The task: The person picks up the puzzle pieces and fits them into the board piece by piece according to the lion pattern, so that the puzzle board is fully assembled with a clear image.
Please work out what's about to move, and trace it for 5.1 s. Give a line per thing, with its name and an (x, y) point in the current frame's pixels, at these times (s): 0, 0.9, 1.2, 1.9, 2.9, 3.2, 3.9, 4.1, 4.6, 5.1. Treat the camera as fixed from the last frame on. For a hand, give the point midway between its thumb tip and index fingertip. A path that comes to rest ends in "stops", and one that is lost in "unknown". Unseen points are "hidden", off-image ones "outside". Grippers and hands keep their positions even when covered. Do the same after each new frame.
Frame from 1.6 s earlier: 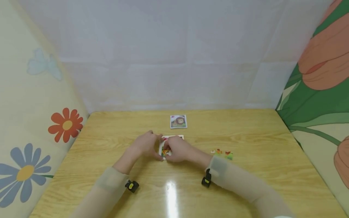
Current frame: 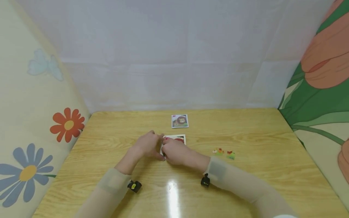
orange, white and green puzzle piece: (219, 151) (219, 151) (219, 151) (219, 151) (218, 151) (218, 151) (206, 143) (200, 142) (180, 146) (175, 152)
right hand: (155, 154) (156, 155) (159, 152) (195, 132) (207, 151) (207, 151) (195, 145) (188, 143) (169, 146) (163, 152)

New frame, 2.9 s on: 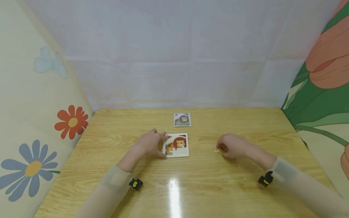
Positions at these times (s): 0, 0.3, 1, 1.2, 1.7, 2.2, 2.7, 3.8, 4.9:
orange, white and green puzzle piece: (220, 150) (220, 150) (208, 143) (202, 141) (182, 144) (176, 150) stops
right hand: (209, 150) (209, 150) (197, 144) (190, 142) (171, 145) (165, 150) (164, 152) (203, 135) (219, 154)

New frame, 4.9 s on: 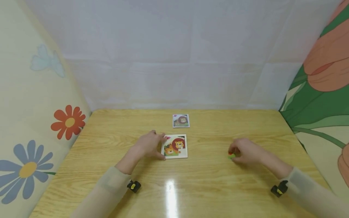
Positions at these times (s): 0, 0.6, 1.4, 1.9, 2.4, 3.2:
red and green puzzle piece: (232, 155) (232, 156) (208, 144) (192, 142) (184, 150) (183, 151)
right hand: (218, 155) (219, 156) (195, 144) (179, 143) (172, 149) (171, 151)

